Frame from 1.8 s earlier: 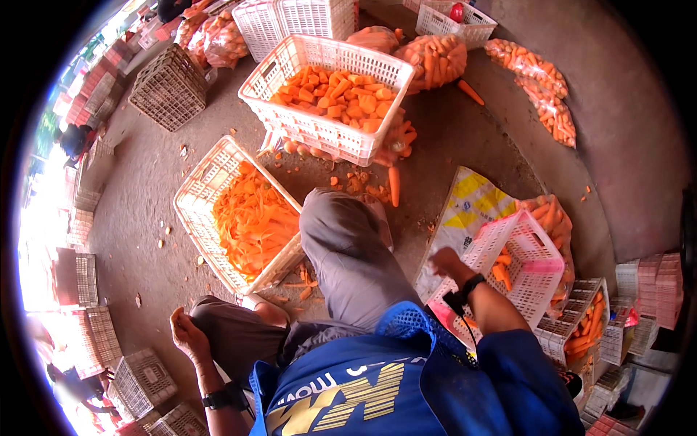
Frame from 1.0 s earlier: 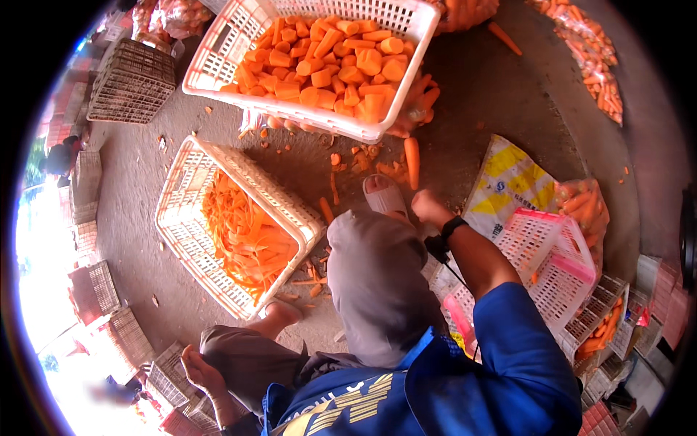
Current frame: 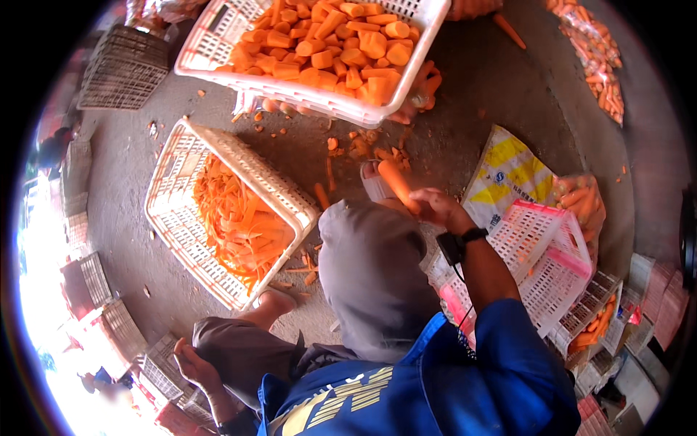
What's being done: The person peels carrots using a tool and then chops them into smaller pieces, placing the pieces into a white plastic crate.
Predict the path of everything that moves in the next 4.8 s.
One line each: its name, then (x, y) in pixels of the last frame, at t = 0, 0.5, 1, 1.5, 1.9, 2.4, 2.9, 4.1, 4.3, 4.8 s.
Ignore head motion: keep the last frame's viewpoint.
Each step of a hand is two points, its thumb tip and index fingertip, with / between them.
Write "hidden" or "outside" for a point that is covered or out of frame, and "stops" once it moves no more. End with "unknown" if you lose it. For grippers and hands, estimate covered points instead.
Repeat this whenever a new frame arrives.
smooth orange carrot: (400, 187) (402, 314) (178, 328) (178, 293) (176, 304) (166, 291) (165, 235) (172, 273) (176, 281) (172, 272)
metal peeling knife: hidden hidden (209, 273) (208, 254) (215, 253) (220, 227) (192, 240) (173, 231) (149, 260) (173, 280)
left hand: (183, 346)/(183, 338) (189, 356)/(192, 350) (209, 294)/(211, 285) (203, 268)/(202, 264) (209, 273)/(209, 269) (218, 242)/(221, 245) (199, 239)/(221, 233) (190, 240)/(197, 240) (152, 245)/(164, 237) (189, 280)/(201, 271)
right hand: (414, 194)/(412, 197) (457, 292)/(417, 248) (219, 292)/(218, 270) (228, 269)/(220, 249) (227, 279)/(217, 261) (210, 264)/(206, 246) (179, 203)/(176, 184) (202, 237)/(206, 229) (206, 236)/(208, 238) (209, 223)/(201, 243)

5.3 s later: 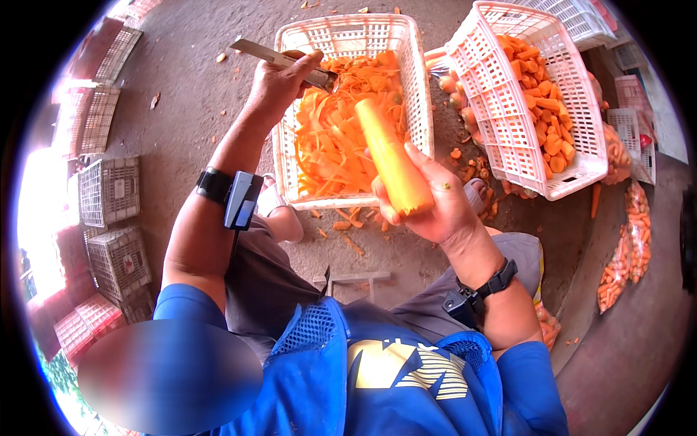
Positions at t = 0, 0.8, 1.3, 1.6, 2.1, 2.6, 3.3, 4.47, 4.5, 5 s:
smooth orange carrot: (394, 159) (386, 160) (400, 122) (394, 164) (405, 179) (401, 151) (393, 158) (393, 157) (393, 155) (403, 175)
metal peeling knife: (283, 62) (312, 72) (384, 131) (285, 62) (374, 119) (295, 65) (333, 80) (300, 67) (290, 66) (369, 125)
left hand: (325, 56)/(326, 64) (344, 72)/(341, 82) (419, 151)/(416, 153) (319, 58)/(323, 66) (413, 150)/(403, 152) (325, 61)/(327, 68) (361, 81)/(358, 93) (336, 65)/(336, 72) (327, 62)/(327, 69) (409, 155)/(401, 156)
right hand: (415, 144)/(378, 154) (412, 145)/(380, 153) (421, 134)/(395, 135) (414, 147)/(378, 154) (414, 137)/(388, 141) (416, 140)/(387, 150) (409, 136)/(378, 146) (412, 131)/(377, 143) (415, 129)/(378, 142) (408, 128)/(375, 131)

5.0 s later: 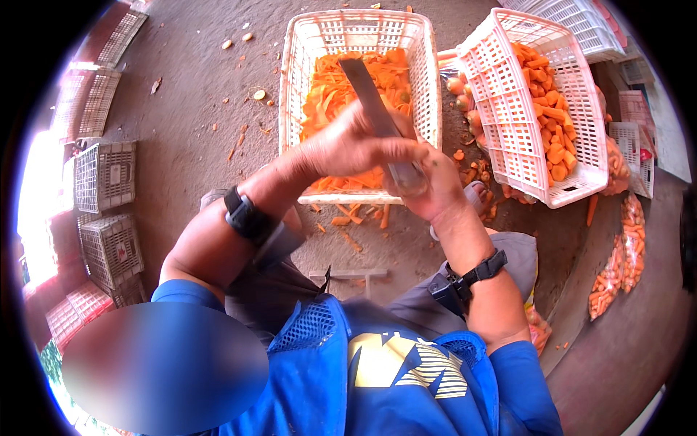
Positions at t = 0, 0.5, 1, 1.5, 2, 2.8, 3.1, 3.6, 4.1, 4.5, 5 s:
smooth orange carrot: (409, 174) (394, 153) (415, 182) (398, 152) (397, 113) (410, 154) (407, 172) (398, 162) (398, 140) (397, 113) (407, 129)
metal peeling knife: (381, 122) (296, 58) (382, 130) (293, 57) (371, 121) (347, 91) (366, 115) (370, 109) (351, 126) (352, 131) (371, 150)
left hand: (420, 156)/(411, 156) (336, 53)/(333, 62) (421, 154)/(412, 156) (330, 54)/(328, 62) (415, 148)/(412, 148) (390, 102)/(385, 112) (406, 136)/(399, 143) (368, 145)/(384, 127) (363, 153)/(368, 141) (374, 157)/(377, 148) (399, 176)/(401, 171)
right hand: (418, 127)/(384, 128) (416, 133)/(379, 141) (416, 130)/(385, 131) (415, 137)/(381, 143) (421, 127)/(391, 126) (424, 132)/(393, 133) (417, 132)/(383, 132) (415, 132)/(381, 139) (416, 125)/(410, 140) (443, 113)/(446, 110) (401, 141)/(386, 122)

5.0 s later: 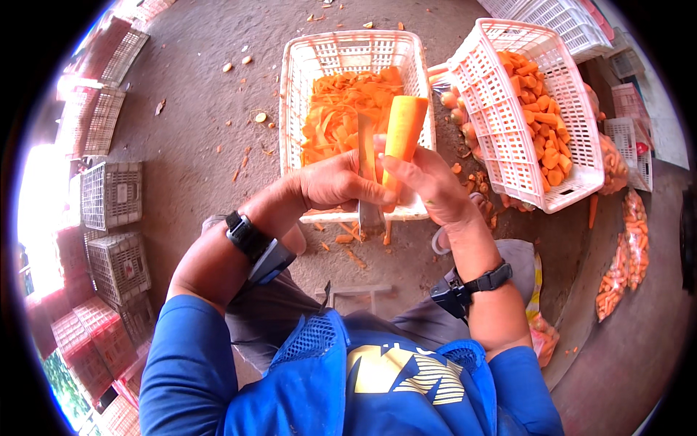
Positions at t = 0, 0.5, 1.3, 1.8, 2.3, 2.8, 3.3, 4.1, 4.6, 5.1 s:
smooth orange carrot: (401, 147) (400, 152) (516, 135) (565, 179) hidden hidden hidden hidden hidden hidden
metal peeling knife: (368, 169) (330, 107) (460, 113) (502, 103) (366, 123) (227, 183) (262, 177) hidden hidden hidden
left hand: (395, 193)/(398, 188) (360, 97)/(362, 103) (456, 139)/(448, 143) (493, 113)/(480, 112) (350, 148)/(340, 145) (225, 195)/(230, 191) (258, 200)/(259, 189) (284, 166)/(287, 161) (293, 162)/(294, 161) (286, 168)/(292, 163)
right hand: (395, 159)/(381, 142) (395, 170)/(391, 165) (509, 154)/(497, 156) (556, 176)/(550, 166) (582, 164)/(572, 141) (460, 139)/(475, 113) (503, 222)/(510, 205) (474, 196)/(483, 192) (484, 197)/(489, 198) (477, 210)/(484, 204)

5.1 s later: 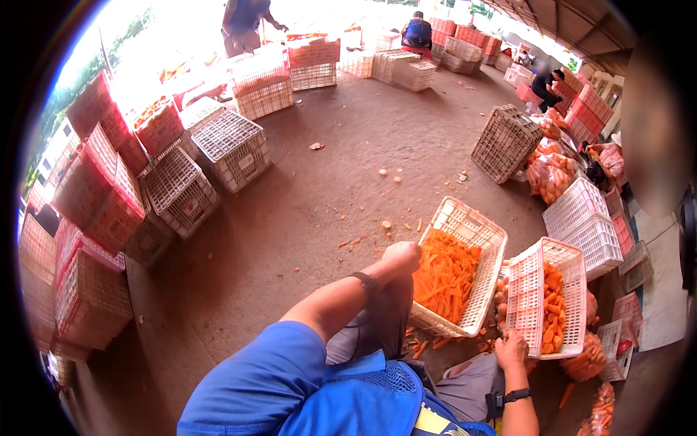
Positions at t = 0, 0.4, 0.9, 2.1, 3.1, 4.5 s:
metal peeling knife: hidden hidden hidden (406, 233) (397, 217) hidden
left hand: (414, 260)/(416, 261) (412, 258)/(413, 259) (419, 261)/(420, 262) (397, 245)/(402, 246) (391, 228)/(385, 230) (380, 229)/(374, 233)
right hand: (500, 339)/(504, 338) (425, 363)/(423, 360) (403, 405)/(401, 406) (538, 369)/(533, 361) (486, 385)/(483, 386) (498, 399)/(495, 398)

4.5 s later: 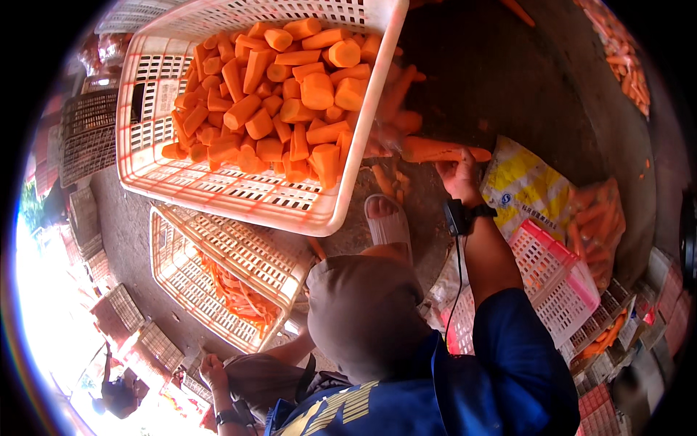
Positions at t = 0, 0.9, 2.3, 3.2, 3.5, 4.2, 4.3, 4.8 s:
metal peeling knife: hidden (187, 403) (214, 356) (231, 326) (229, 331) (226, 343) (210, 347) (185, 352)
large split carrot: (441, 152) (228, 421) (212, 364) (244, 364) (244, 353) (195, 331) (190, 341) (224, 346)
left hand: (211, 356)/(216, 359) (209, 412)/(206, 383) (217, 362)/(212, 356) (236, 338)/(231, 332) (239, 323)/(240, 318) (225, 338)/(236, 339) (208, 340)/(217, 339) (189, 352)/(199, 345)
right hand: (457, 144)/(452, 147) outside/(230, 415) (219, 374)/(203, 352) (247, 377)/(240, 355) (245, 365)/(241, 344) (177, 339)/(167, 304) (178, 356)/(166, 314) (246, 372)/(235, 339)

